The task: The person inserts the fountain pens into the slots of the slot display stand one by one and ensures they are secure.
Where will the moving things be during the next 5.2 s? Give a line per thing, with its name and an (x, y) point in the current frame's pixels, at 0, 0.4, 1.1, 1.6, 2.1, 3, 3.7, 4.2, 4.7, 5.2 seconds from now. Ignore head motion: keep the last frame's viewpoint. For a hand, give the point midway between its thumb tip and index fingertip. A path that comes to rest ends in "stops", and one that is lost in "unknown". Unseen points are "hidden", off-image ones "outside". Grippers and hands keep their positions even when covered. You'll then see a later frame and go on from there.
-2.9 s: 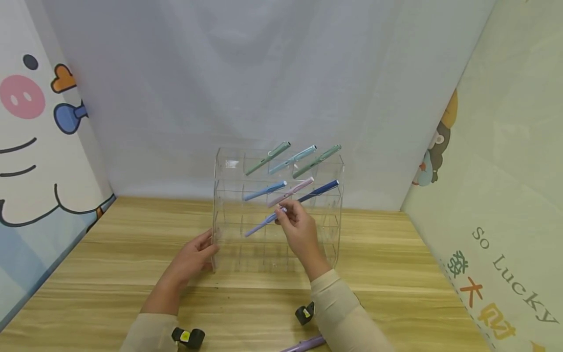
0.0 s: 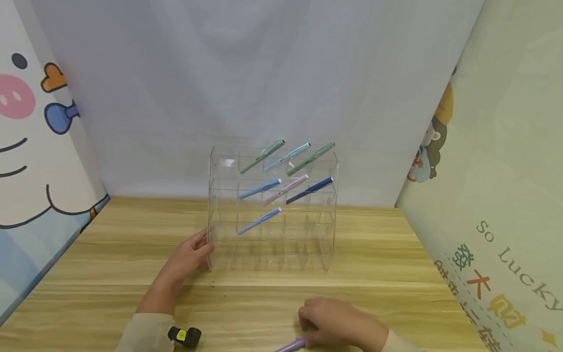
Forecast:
purple fountain pen: (295, 345) (288, 341) (294, 330) (304, 297) (307, 255) (309, 202) (304, 204) (294, 213) (289, 218) (283, 221)
right hand: (301, 329) (302, 331) (305, 314) (304, 284) (307, 245) (317, 192) (314, 192) (303, 200) (299, 203) (296, 207)

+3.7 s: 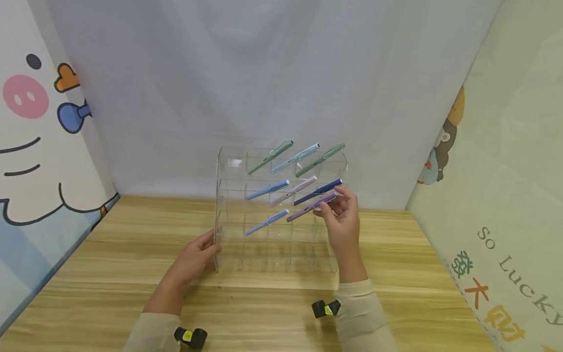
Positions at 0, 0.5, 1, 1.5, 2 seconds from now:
purple fountain pen: (312, 206) (302, 216) (296, 220) (291, 223) (290, 224)
right hand: (322, 194) (311, 202) (307, 205) (304, 209) (304, 210)

